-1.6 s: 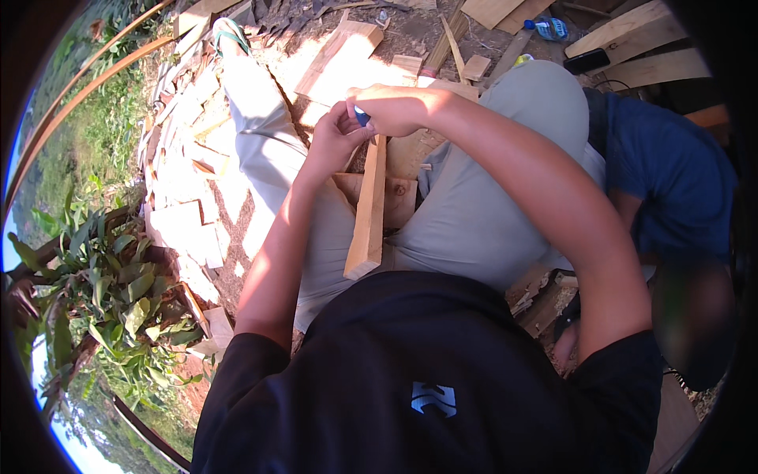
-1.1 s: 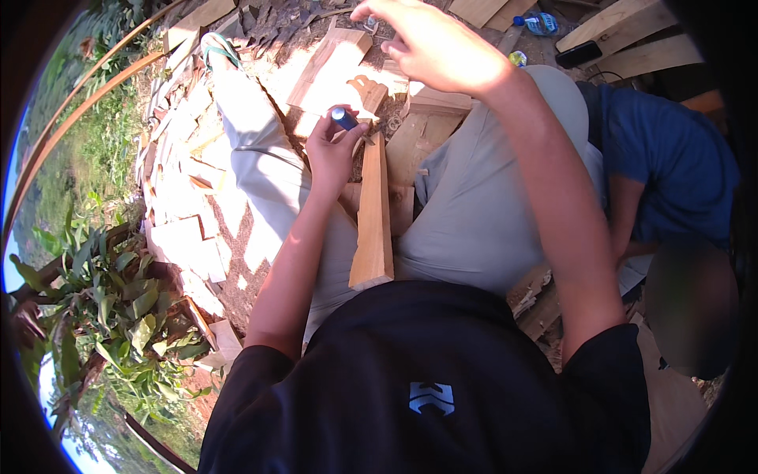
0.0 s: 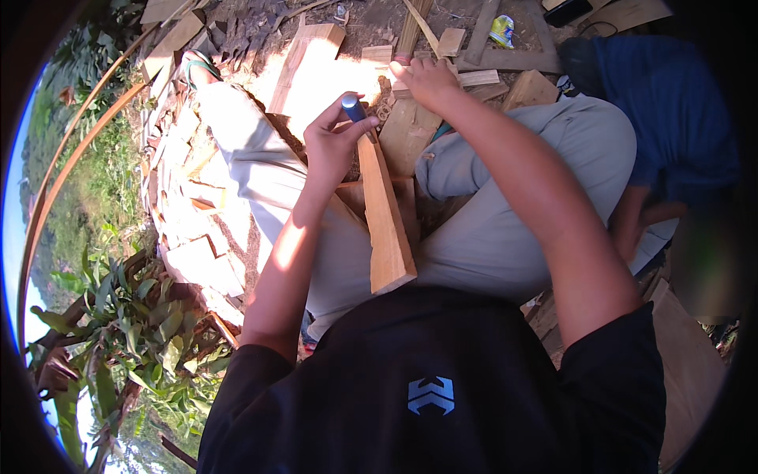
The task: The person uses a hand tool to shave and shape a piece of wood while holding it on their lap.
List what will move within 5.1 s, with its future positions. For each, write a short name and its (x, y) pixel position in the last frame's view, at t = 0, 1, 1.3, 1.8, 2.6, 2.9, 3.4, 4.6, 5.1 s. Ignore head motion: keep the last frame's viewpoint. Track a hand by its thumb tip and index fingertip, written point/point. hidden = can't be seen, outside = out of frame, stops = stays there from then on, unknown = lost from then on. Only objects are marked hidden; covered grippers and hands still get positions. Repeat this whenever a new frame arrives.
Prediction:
blue-handled chisel: (355, 111) (377, 111) (382, 104) (375, 110) (366, 108) (371, 106) (379, 110) (391, 130) (390, 141)
wide wooden block: (424, 85) (409, 78) (430, 91) (424, 94) (426, 92) (426, 90) (402, 80) (432, 83) (429, 104)
left hand: (375, 120)/(361, 95) (389, 125)/(385, 104) (390, 119)/(390, 100) (389, 124)/(386, 107) (382, 116)/(368, 116) (386, 118)/(374, 112) (396, 123)/(385, 109) (400, 147)/(403, 123) (393, 152)/(400, 130)
right hand: (414, 79)/(394, 65) (400, 81)/(390, 38) (417, 95)/(411, 60) (416, 116)/(411, 62) (412, 96)/(405, 72) (409, 91)/(404, 66) (383, 73)/(379, 42) (407, 117)/(412, 77) (415, 122)/(422, 72)

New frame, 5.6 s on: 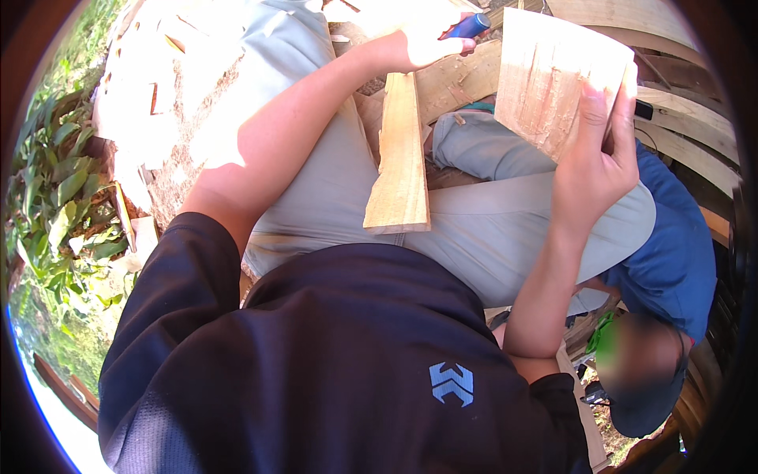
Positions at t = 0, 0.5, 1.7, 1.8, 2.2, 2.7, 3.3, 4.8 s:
blue-handled chisel: (465, 28) (462, 35) (450, 43) (447, 48) (443, 47) (435, 53) (436, 46) (388, 6)
wide wooden block: (559, 83) (537, 75) (525, 61) (515, 55) (538, 48) (536, 48) (527, 47) (549, 51)
left hand: (475, 46)/(476, 29) (488, 46)/(499, 29) (470, 70)/(478, 54) (468, 74)/(476, 58) (462, 72)/(470, 56) (465, 68)/(480, 46) (457, 69)/(465, 57) (387, 26)/(390, 22)
right hand: (590, 90)/(616, 72) (564, 79)/(574, 59) (541, 56)/(547, 39) (535, 51)/(548, 41) (536, 36)/(550, 44) (533, 31)/(547, 52) (518, 53)/(539, 35) (579, 64)/(580, 61)

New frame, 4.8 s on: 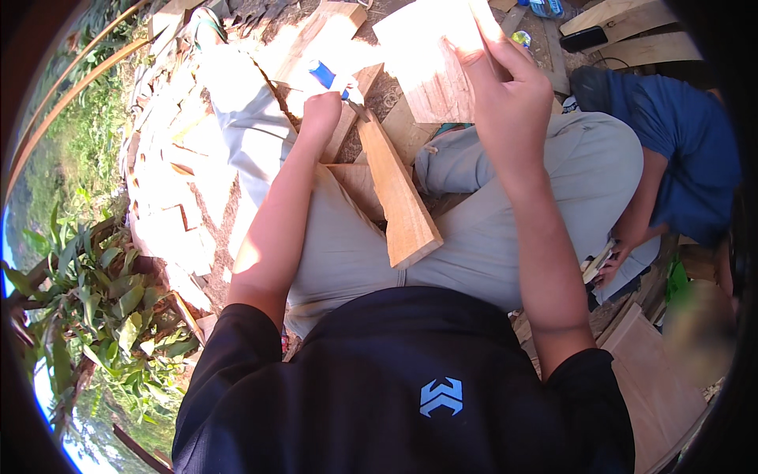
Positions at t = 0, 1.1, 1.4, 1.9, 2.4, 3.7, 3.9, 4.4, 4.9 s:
blue-handled chisel: (329, 81) (362, 99) (374, 107) (362, 90) (348, 72) (381, 79) (391, 84) (399, 89) (409, 91)
wide wooden block: (435, 59) (378, 56) (390, 68) (397, 88) (434, 57) (411, 33) (420, 36) (428, 62) (438, 40)
left hand: (336, 98)/(339, 92) (392, 96)/(391, 85) (400, 115)/(396, 100) (405, 123)/(407, 101) (376, 64)/(371, 63) (405, 79)/(402, 78) (400, 86)/(404, 89) (406, 62)/(416, 90) (417, 79)/(425, 92)
right hand: (464, 52)/(468, 46) (384, 90)/(391, 84) (394, 84)/(405, 79) (394, 110)/(408, 96) (458, 59)/(467, 43) (419, 45)/(426, 18) (449, 37)/(456, 8) (448, 58)/(448, 29) (459, 47)/(460, 12)

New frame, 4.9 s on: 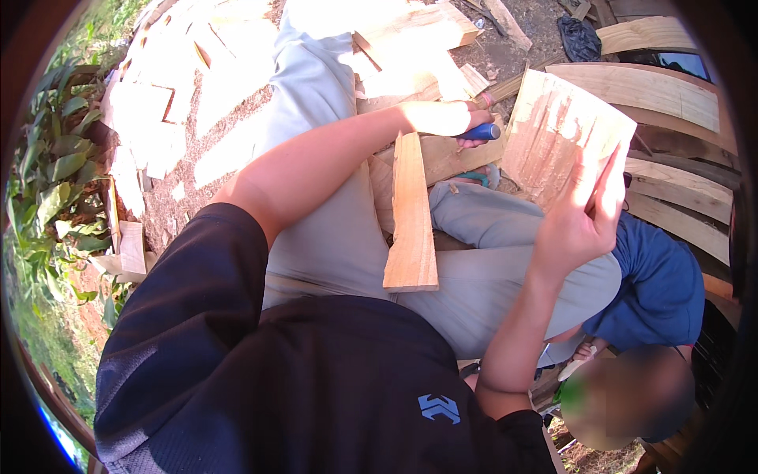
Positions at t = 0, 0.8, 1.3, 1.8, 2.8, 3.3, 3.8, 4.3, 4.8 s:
blue-handled chisel: (474, 133) (464, 146) (450, 161) (471, 107) (476, 129) (472, 137) (459, 135) (467, 96) (447, 78)
wide wooden block: (561, 136) (554, 155) (510, 165) (546, 153) (543, 141) (546, 138) (542, 141) (543, 150) (539, 150)
long tapered wood piece: (411, 206) (411, 206) (411, 206) (411, 206) (411, 206) (411, 206) (418, 208) (421, 202) (426, 209)
left hand: (491, 130)/(483, 141) (483, 136)/(472, 154) (478, 147)/(462, 161) (483, 92)/(490, 113) (483, 134)/(483, 140) (485, 141)/(486, 148) (475, 133)/(462, 142) (486, 74)/(482, 89) (450, 77)/(456, 70)
right hand: (571, 154)/(592, 135) (578, 167)/(596, 150) (538, 168)/(552, 149) (570, 163)/(594, 145) (565, 149)/(588, 130) (557, 147)/(574, 131) (560, 147)/(576, 134) (565, 156)/(575, 143) (567, 153)/(579, 145)

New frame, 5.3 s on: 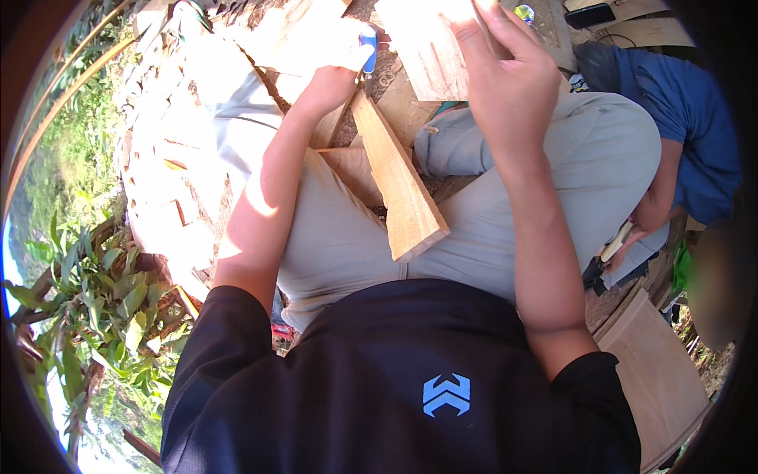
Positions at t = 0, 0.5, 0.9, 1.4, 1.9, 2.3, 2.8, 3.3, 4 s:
blue-handled chisel: (367, 57) (370, 56) (378, 61) (381, 62) (384, 81) (384, 75) (382, 72) (395, 71) (390, 73)
wide wooden block: (431, 41) (437, 40) (434, 42) (438, 43) (419, 56) (401, 52) (398, 61) (428, 42) (418, 51)
left hand: (369, 54)/(376, 41) (379, 70)/(381, 59) (387, 72)/(390, 70) (390, 76)/(387, 75) (408, 92)/(396, 84) (398, 91)/(403, 69) (395, 89)/(396, 72) (406, 87)/(410, 66) (403, 92)/(407, 72)
right hand: (467, 22)/(476, 2) (467, 16)/outside (465, 20)/(471, 6) (466, 21)/(473, 16) (429, 55)/(442, 36) (420, 47)/(423, 26) (421, 50)/(419, 37) (450, 21)/outside (442, 26)/(448, 5)

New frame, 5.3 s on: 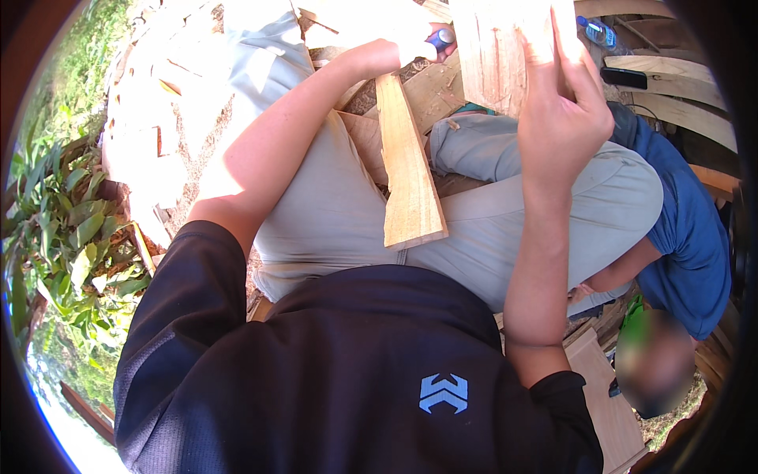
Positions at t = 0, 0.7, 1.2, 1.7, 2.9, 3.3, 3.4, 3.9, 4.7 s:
blue-handled chisel: (437, 41) (431, 48) (426, 52) (433, 61) (428, 66) (432, 67) (433, 68) (435, 65) hidden
wide wooden block: (507, 50) (481, 48) (492, 54) (496, 55) (477, 60) (467, 70) (489, 67) (474, 57) (464, 56)
long tapered wood piece: (404, 155) (404, 155) (404, 155) (417, 154) (432, 145) (437, 142) (436, 145) (440, 140) (439, 135)
left hand: (443, 59)/(455, 54) (440, 70)/(451, 66) (431, 71)/(442, 62) (431, 76)/(449, 69) (427, 79)/(450, 70) (433, 78)/(449, 72) (432, 78)/(447, 73) (427, 76)/(452, 68) (407, 65)/(424, 57)
right hand: (535, 41)/(545, 25) (492, 36)/(501, 23) (489, 27)/(501, 15) (505, 36)/(513, 20) (493, 32)/(502, 14) (493, 42)/(500, 32) (516, 49)/(521, 37) (503, 68)/(513, 42) (481, 75)/(507, 51)

